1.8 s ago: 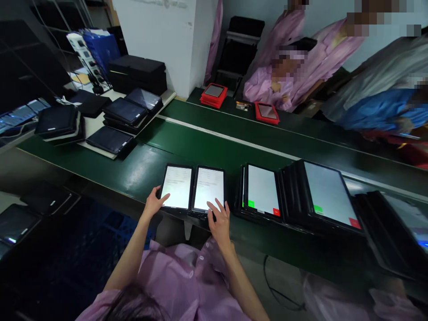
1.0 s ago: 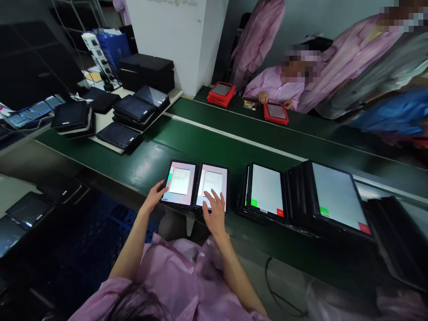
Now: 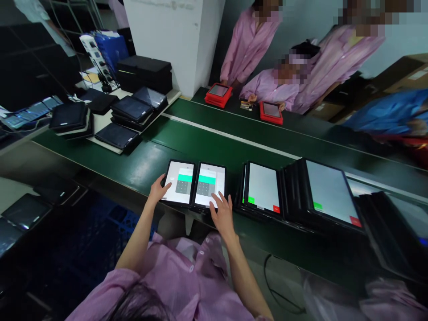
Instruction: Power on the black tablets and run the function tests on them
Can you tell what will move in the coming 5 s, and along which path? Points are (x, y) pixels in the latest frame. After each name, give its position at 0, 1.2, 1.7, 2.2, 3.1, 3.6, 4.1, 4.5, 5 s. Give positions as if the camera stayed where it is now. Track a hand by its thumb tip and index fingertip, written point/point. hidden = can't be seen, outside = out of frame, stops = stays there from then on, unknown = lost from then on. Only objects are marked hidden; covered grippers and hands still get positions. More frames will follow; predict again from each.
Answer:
left hand: (170, 184)/(165, 175) (159, 178)/(165, 180) (163, 179)/(165, 178) (180, 172)/(168, 163) (189, 175)/(175, 162) (167, 177)/(166, 174) (170, 181)/(166, 173) (169, 175)/(167, 170) (188, 175)/(172, 162)
right hand: (210, 203)/(209, 195) (223, 195)/(225, 186) (225, 193)/(226, 187) (220, 188)/(219, 181) (219, 188)/(219, 182) (213, 193)/(211, 186) (204, 194)/(202, 187) (213, 193)/(212, 184) (222, 189)/(221, 181)

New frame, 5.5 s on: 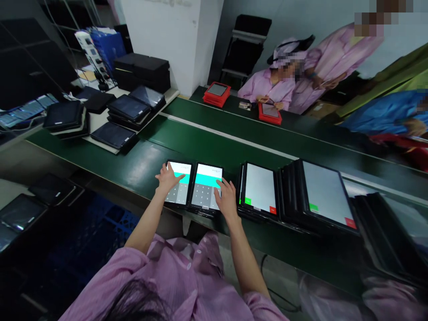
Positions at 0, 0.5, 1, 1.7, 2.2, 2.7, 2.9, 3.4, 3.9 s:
left hand: (184, 174)/(169, 162) (170, 166)/(163, 162) (162, 166)/(165, 167) (158, 170)/(163, 171) (159, 170)/(163, 171) (168, 167)/(166, 171) (167, 167)/(166, 171) (164, 166)/(165, 172) (164, 168)/(166, 169)
right hand: (216, 188)/(215, 181) (218, 186)/(220, 177) (219, 175)/(227, 167) (217, 186)/(228, 172) (216, 185)/(214, 182) (222, 179)/(225, 172) (220, 174)/(224, 168) stops

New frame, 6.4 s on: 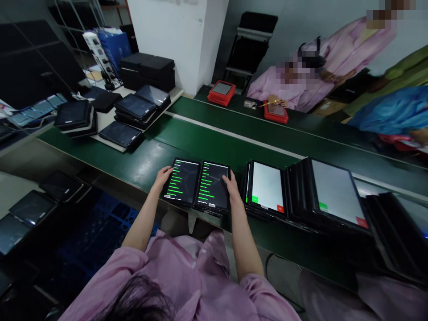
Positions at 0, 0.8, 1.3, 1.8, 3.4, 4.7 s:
black tablet: (183, 181) (182, 181) (183, 178) (215, 181) (276, 181) (276, 184)
left hand: (174, 167)/(173, 168) (174, 167)/(171, 172) (181, 167)/(178, 168) (204, 165)/(203, 169) (265, 169)/(262, 167) (197, 169)/(198, 165)
right hand: (223, 174)/(228, 168) (227, 189)/(227, 182) (227, 184)/(228, 180) (234, 179)/(231, 175) (295, 254)/(288, 240) (220, 179)/(228, 171)

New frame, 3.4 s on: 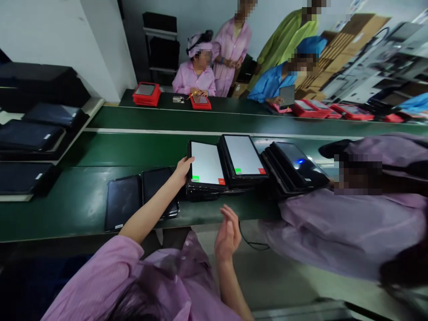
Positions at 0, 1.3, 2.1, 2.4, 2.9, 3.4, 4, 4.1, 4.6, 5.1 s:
left hand: (195, 157)/(193, 156) (142, 180)/(143, 175) (102, 207)/(111, 207) (104, 213)/(111, 213) (115, 208)/(110, 203) (110, 209)/(112, 205) (115, 221)/(112, 215) (119, 224)/(113, 215) (123, 215)/(113, 210) (123, 211)/(113, 207)
right hand: (228, 220)/(222, 211) (166, 181)/(174, 170) (170, 180)/(176, 172) (170, 189)/(176, 178) (174, 194)/(181, 184) (180, 192)/(181, 187) (174, 198)/(178, 187) stops

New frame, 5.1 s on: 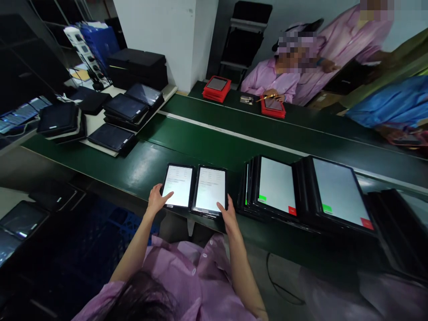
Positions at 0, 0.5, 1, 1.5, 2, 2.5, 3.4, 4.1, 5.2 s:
left hand: (171, 192)/(164, 185) (166, 187)/(163, 184) (163, 183)/(164, 181) (162, 183)/(165, 183) (162, 185)/(165, 185) (163, 184)/(164, 182) (186, 178)/(170, 166) (174, 176)/(164, 171) (172, 179)/(165, 174)
right hand: (217, 202)/(226, 193) (220, 200)/(226, 190) (200, 209)/(198, 197) (222, 197)/(224, 186) (231, 195)/(229, 188) (230, 195)/(229, 188) (222, 190)/(219, 184) (212, 197)/(210, 188) (220, 194)/(219, 186)

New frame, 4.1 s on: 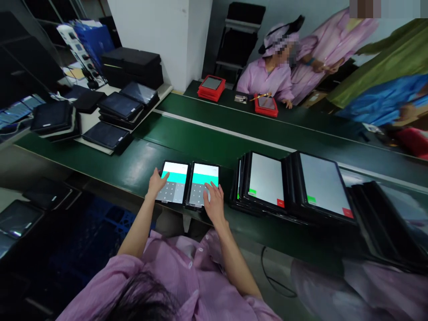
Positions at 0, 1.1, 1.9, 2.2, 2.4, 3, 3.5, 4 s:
left hand: (168, 173)/(159, 168) (167, 176)/(160, 172) (179, 174)/(166, 163) (181, 175)/(168, 162) (175, 172)/(162, 162) (161, 169)/(164, 169) stops
right hand: (205, 192)/(203, 184) (213, 189)/(212, 181) (211, 187)/(210, 180) (213, 187)/(211, 181) (214, 186)/(213, 179) (216, 172)/(221, 163) stops

